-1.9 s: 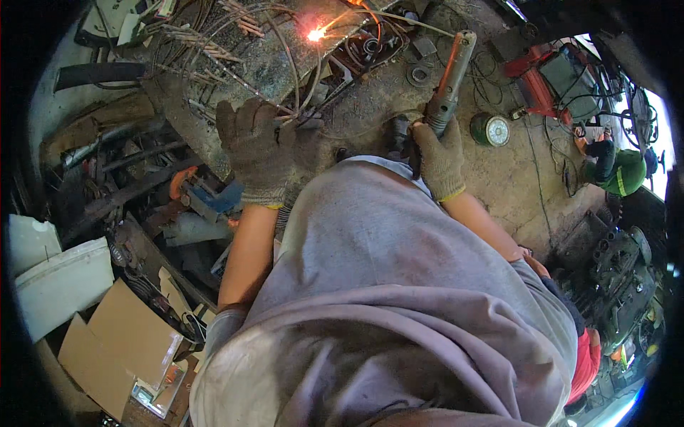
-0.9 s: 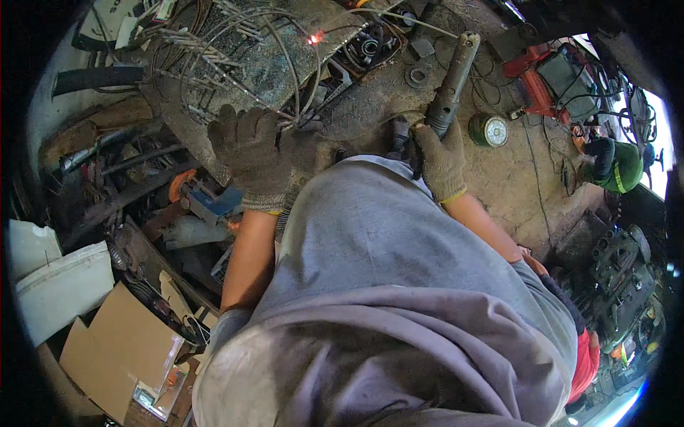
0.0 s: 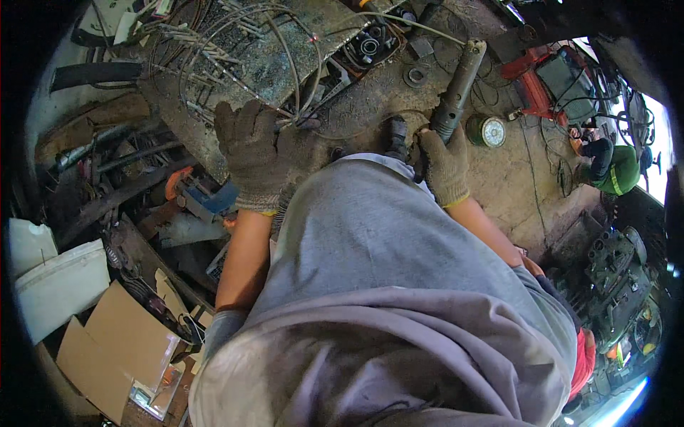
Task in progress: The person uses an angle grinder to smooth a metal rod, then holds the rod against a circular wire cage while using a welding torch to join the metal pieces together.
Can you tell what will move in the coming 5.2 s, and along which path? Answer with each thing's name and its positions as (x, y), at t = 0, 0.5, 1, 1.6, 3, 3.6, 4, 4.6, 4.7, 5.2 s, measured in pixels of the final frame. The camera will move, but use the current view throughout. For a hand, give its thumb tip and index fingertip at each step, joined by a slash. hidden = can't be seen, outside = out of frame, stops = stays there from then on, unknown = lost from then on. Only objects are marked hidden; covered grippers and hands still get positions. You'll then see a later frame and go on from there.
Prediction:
left hand: (290, 128)/(270, 111) (289, 125)/(271, 111) (285, 125)/(274, 112) (292, 123)/(284, 117) (285, 124)/(270, 113) (299, 122)/(283, 119) (294, 127)/(277, 111) (291, 127)/(273, 109) stops
right hand: (422, 131)/(429, 119) (419, 133)/(426, 123) (417, 134)/(420, 123) (421, 131)/(424, 123) (413, 134)/(416, 113) (415, 132)/(418, 113) (414, 128)/(418, 115) (417, 129)/(421, 116) (419, 129)/(420, 115) (433, 128)/(431, 119)

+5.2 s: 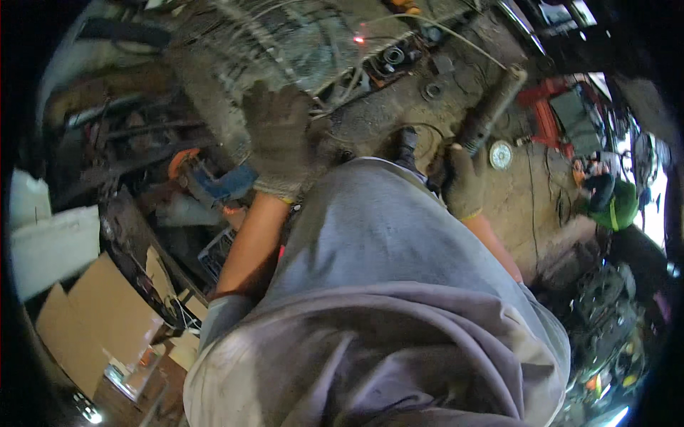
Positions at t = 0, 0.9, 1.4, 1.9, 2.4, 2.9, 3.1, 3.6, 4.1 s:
welding torch (electrode holder): (487, 112) (382, 140) (365, 153) (366, 148) (364, 148) (365, 151) (357, 152) (358, 147) (367, 136)
circular wire cage: (291, 51) (282, 71) stops
left hand: (318, 119)/(305, 96) (303, 204)/(298, 197) (303, 208)/(300, 201) (301, 210)/(299, 203) (303, 213)/(300, 209) (306, 214)/(303, 211) (308, 215)/(305, 211) (310, 215)/(308, 209) (308, 205)/(307, 200)
right hand: (456, 143)/(453, 134) (377, 172)/(371, 151) (365, 179)/(355, 158) (369, 174)/(358, 147) (362, 168)/(354, 149) (364, 173)/(360, 153) (359, 178)/(348, 157) (362, 168)/(352, 155) (373, 150)/(354, 128)

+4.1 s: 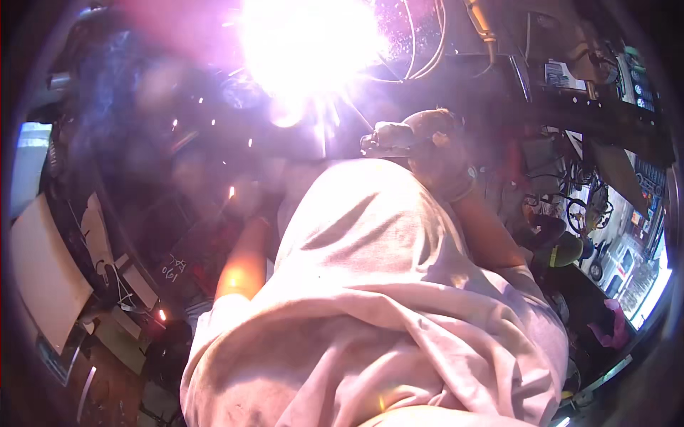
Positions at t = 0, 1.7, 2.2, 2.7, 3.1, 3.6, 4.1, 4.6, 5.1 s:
welding torch (electrode holder): (414, 129) (425, 95) (482, 82) (553, 95) (579, 115) (598, 110) (623, 127) (636, 113) (615, 81)
circular wire cage: (374, 27) (374, 27) (374, 27) (374, 27) outside outside outside outside outside
left hand: (283, 186)/(281, 180) (292, 171)/(286, 173) (285, 169)/(282, 166) (391, 88)/(392, 77) (425, 60)/(427, 37) (411, 55)/(412, 31) (410, 58)/(407, 33) (424, 72)/(416, 44) (403, 94)/(393, 74)
right hand: (410, 144)/(408, 118) (423, 121)/(420, 99) (446, 110)/(456, 82) (497, 100)/(511, 97) (528, 113)/(537, 112) (548, 106)/(556, 102) (579, 110)/(583, 113) (612, 90)/(611, 97) (590, 66)/(594, 75)

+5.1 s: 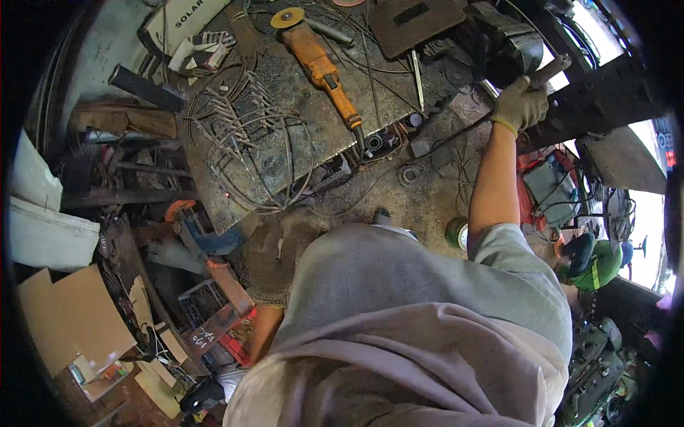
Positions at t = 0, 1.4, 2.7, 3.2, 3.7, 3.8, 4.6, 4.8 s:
welding torch (electrode holder): (541, 76) (521, 83) stops
circular wire cage: (260, 157) (260, 157) (261, 158) (272, 161) (269, 162) (269, 163) (274, 163) (280, 159)
left hand: (289, 238)/(277, 225) (192, 116)/(199, 105) (225, 193)/(212, 183) (237, 198)/(233, 191) (229, 191)/(223, 184) (227, 192)/(221, 185) (230, 196)/(220, 187) (241, 205)/(235, 192)
right hand: (522, 73)/(536, 79) (439, 209)/(450, 203) (302, 133)/(303, 121) (321, 131)/(321, 118) (321, 131)/(321, 120) (318, 131)/(319, 119) (321, 126)/(328, 117) (320, 126)/(327, 116)

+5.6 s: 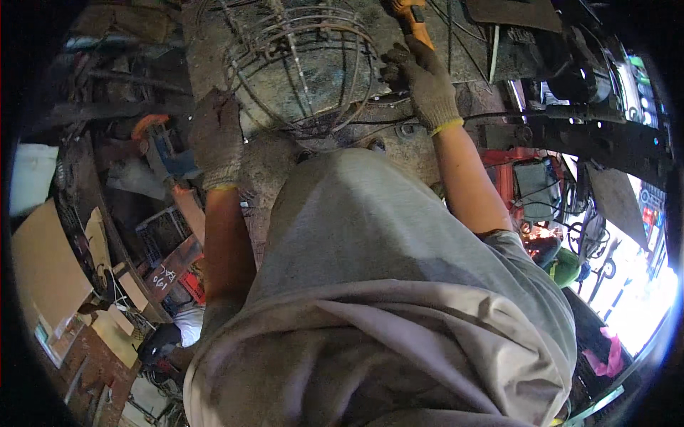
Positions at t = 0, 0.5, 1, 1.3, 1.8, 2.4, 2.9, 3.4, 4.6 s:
left hand: (232, 101)/(225, 98) (235, 100)/(222, 90) (231, 102)/(223, 92) (235, 100)/(224, 91) (228, 103)/(220, 92) (217, 107)/(218, 93) (263, 72)/(256, 50) (261, 68)/(257, 52) (265, 68)/(263, 47)
right hand: (401, 53)/(400, 43) (379, 54)/(380, 45) (379, 50)/(382, 44) (380, 51)/(384, 44) (382, 51)/(387, 44) (380, 53)/(383, 45) (382, 53)/(384, 46) stops

